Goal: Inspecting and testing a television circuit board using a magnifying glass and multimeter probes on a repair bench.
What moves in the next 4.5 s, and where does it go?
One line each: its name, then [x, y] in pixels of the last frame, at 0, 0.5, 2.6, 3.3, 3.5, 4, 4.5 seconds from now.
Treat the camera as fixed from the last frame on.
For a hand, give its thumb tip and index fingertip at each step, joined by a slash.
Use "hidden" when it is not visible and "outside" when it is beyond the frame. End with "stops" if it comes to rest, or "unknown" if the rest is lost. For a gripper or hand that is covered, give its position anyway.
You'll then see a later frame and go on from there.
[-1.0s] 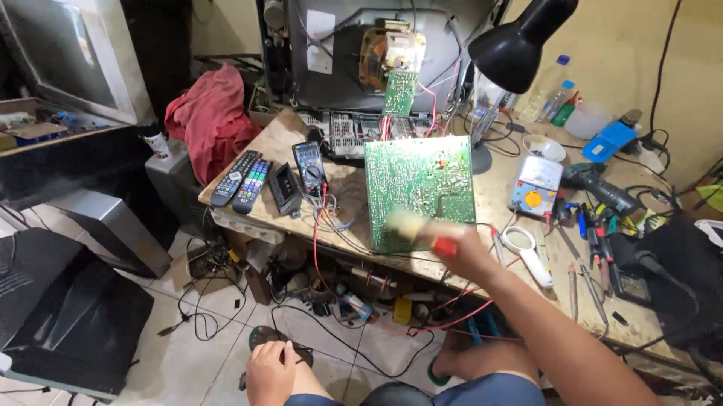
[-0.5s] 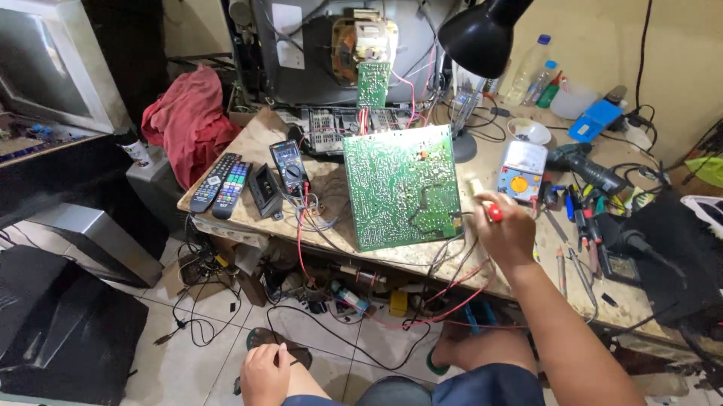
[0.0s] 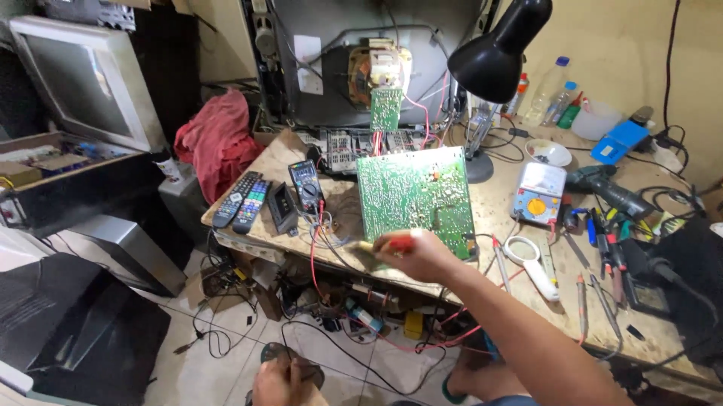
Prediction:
small brush with red handle: [380, 245] [422, 163] [588, 326] hidden hidden hidden hidden
white magnifying glass: [531, 265] [531, 265] [540, 245] [391, 181] [399, 184] stops
right hand: [379, 259]/[374, 257] [420, 165]/[412, 163] [557, 264]/[565, 262] [402, 199]/[402, 179] [410, 206]/[412, 184] [412, 209]/[415, 190] [410, 207]/[417, 188]

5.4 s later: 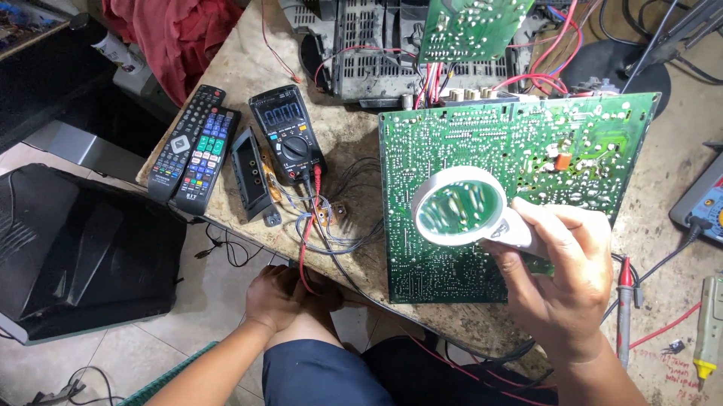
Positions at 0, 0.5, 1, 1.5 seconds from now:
white magnifying glass: [486, 215] [502, 209] [512, 202] [516, 167]
right hand: [493, 239]/[525, 209] [502, 233]/[535, 203] [511, 227]/[546, 197] [517, 201]/[563, 167]

